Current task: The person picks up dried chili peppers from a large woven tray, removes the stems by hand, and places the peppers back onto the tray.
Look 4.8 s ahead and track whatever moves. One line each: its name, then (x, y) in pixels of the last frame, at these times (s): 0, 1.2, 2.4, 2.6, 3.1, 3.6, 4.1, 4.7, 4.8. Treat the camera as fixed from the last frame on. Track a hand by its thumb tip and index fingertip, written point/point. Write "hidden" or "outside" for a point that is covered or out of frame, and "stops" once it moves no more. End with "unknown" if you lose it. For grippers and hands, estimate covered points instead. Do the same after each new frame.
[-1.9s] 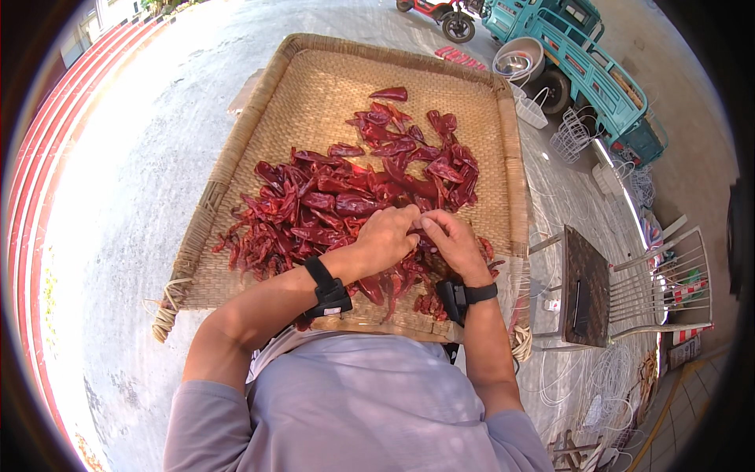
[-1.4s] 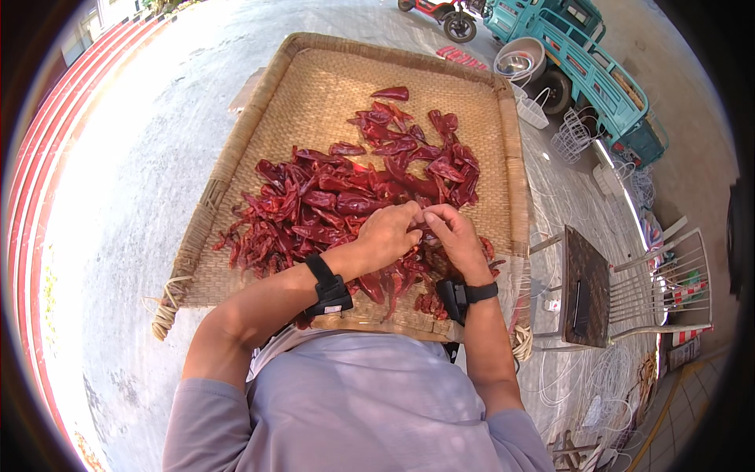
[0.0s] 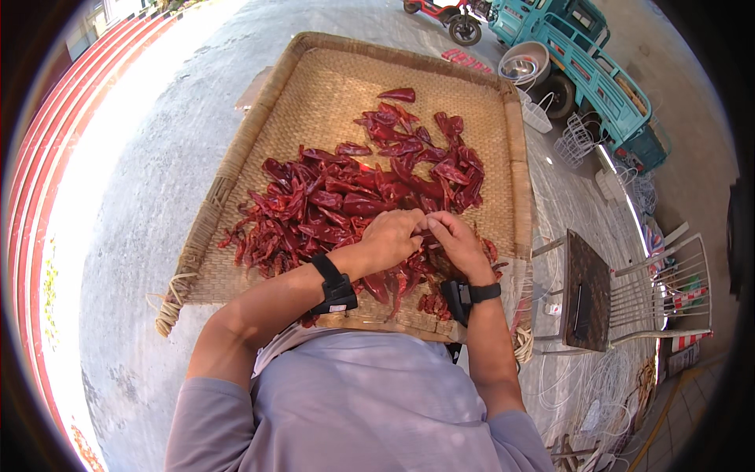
dark red dried chili: hidden hidden hidden hidden (418, 210) (409, 202) (408, 200) (401, 180) (394, 187)
left hand: (419, 238)/(420, 225) (419, 230)/(420, 219) (405, 211)/(412, 197) (404, 206)/(406, 197) (406, 206)/(405, 198) (406, 209)/(410, 188) (404, 208)/(410, 194) (398, 186)/(394, 171) (396, 181)/(390, 168)
right hand: (431, 222)/(422, 222) (428, 225)/(423, 221) (455, 206)/(453, 200) (452, 209)/(448, 203) (435, 213)/(431, 207) (446, 209)/(444, 204) (444, 207)/(441, 204) (452, 202)/(451, 199) (455, 199)/(454, 194)

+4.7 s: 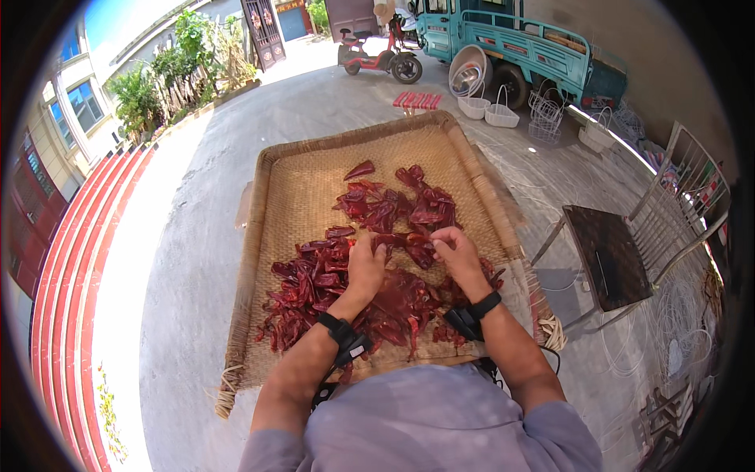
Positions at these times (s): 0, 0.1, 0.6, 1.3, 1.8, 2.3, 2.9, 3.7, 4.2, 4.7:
dark red dried chili: (386, 241) (382, 248) (373, 248) (379, 247) hidden hidden hidden hidden hidden hidden
short maroon dried chili: (340, 232) (340, 232) (340, 232) (340, 232) (355, 216) (356, 193) hidden hidden hidden hidden
left hand: (385, 246)/(378, 235) (381, 243)/(373, 234) (363, 223)/(360, 226) (374, 256)/(366, 236) (368, 223)/(365, 216) (358, 190)/(352, 196) (343, 235)/(336, 218) (345, 257)/(342, 248) (329, 206)/(327, 207) (321, 203)/(319, 206)
right hand: (434, 241)/(433, 238) (435, 237)/(434, 233) (432, 240)/(425, 237) (428, 250)/(422, 248) (423, 254)/(419, 252) (421, 260)/(415, 257) stops

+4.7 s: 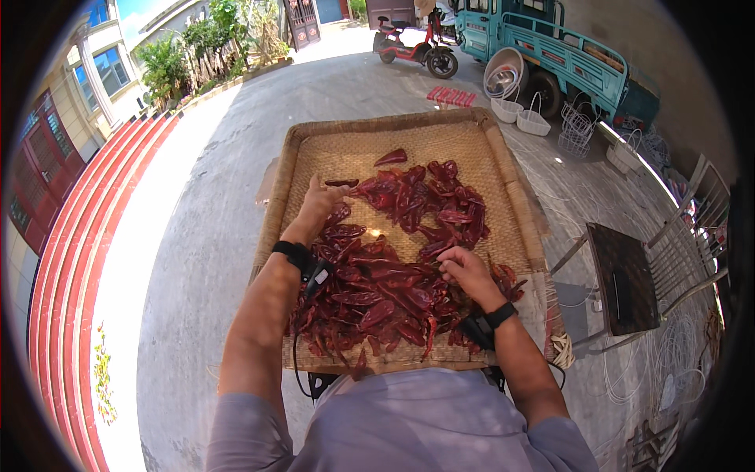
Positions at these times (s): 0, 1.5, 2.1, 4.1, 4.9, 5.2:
left hand: (347, 189)/(344, 192) (331, 254)/(337, 240) (325, 245)/(327, 238) (360, 249)/(356, 233) (377, 250)/(375, 236) (378, 258)/(377, 248)

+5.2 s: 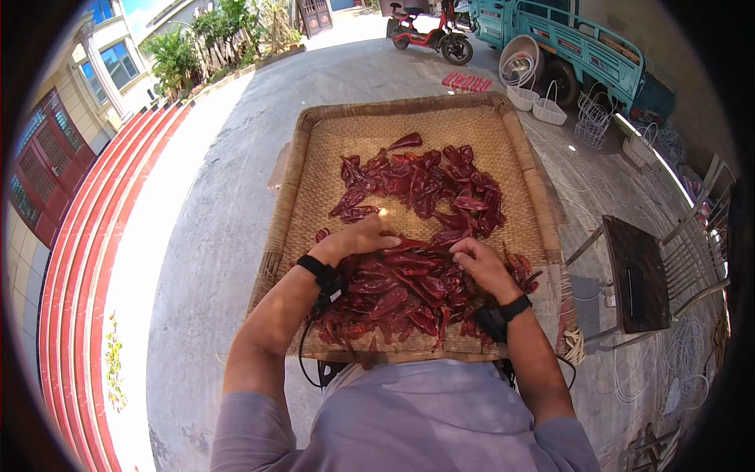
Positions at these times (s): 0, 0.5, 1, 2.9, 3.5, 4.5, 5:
tapered red dried chili: (407, 245) (408, 250) (398, 215) hidden hidden hidden hidden
long glossy red dried chili: hidden hidden hidden (410, 255) (407, 192) hidden hidden
left hand: (395, 244)/(394, 233) (405, 258)/(395, 249) (405, 216)/(394, 216) (407, 269)/(410, 257) (402, 216)/(394, 215) (418, 265)/(422, 242) (421, 278)/(426, 254)

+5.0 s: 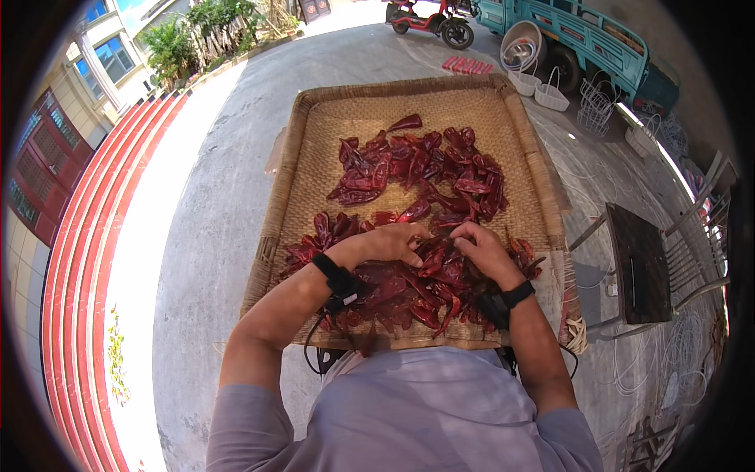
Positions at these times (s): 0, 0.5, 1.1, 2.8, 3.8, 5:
wrinkled red dried chili: hidden (422, 243) (374, 168) (380, 174) stops
left hand: (420, 263)/(425, 238) (423, 258)/(423, 238) (376, 182)/(368, 171) (389, 262)/(400, 245) (392, 255)/(389, 240) (404, 225)/(392, 219)

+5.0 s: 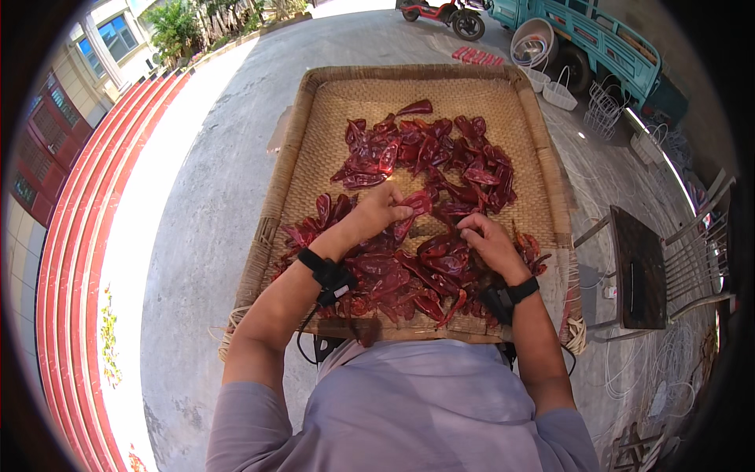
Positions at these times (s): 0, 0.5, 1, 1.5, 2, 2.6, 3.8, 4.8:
broad bright red dried chili: (410, 212) (413, 205) (406, 194) (430, 206) (434, 204) (435, 213) (456, 183) hidden
left hand: (411, 211)/(399, 204) (412, 207)/(398, 202) (405, 190)/(393, 190) (427, 207)/(419, 204) (431, 203)/(425, 200) (439, 213)/(438, 200) (449, 235)/(445, 219) (447, 272)/(440, 254)
right hand: (464, 232)/(461, 227) (465, 232)/(462, 229) (463, 231)/(461, 228) (472, 218)/(469, 214) (451, 238)/(449, 222) (450, 241)/(451, 236) (457, 181)/(456, 174) (447, 219)/(441, 216)

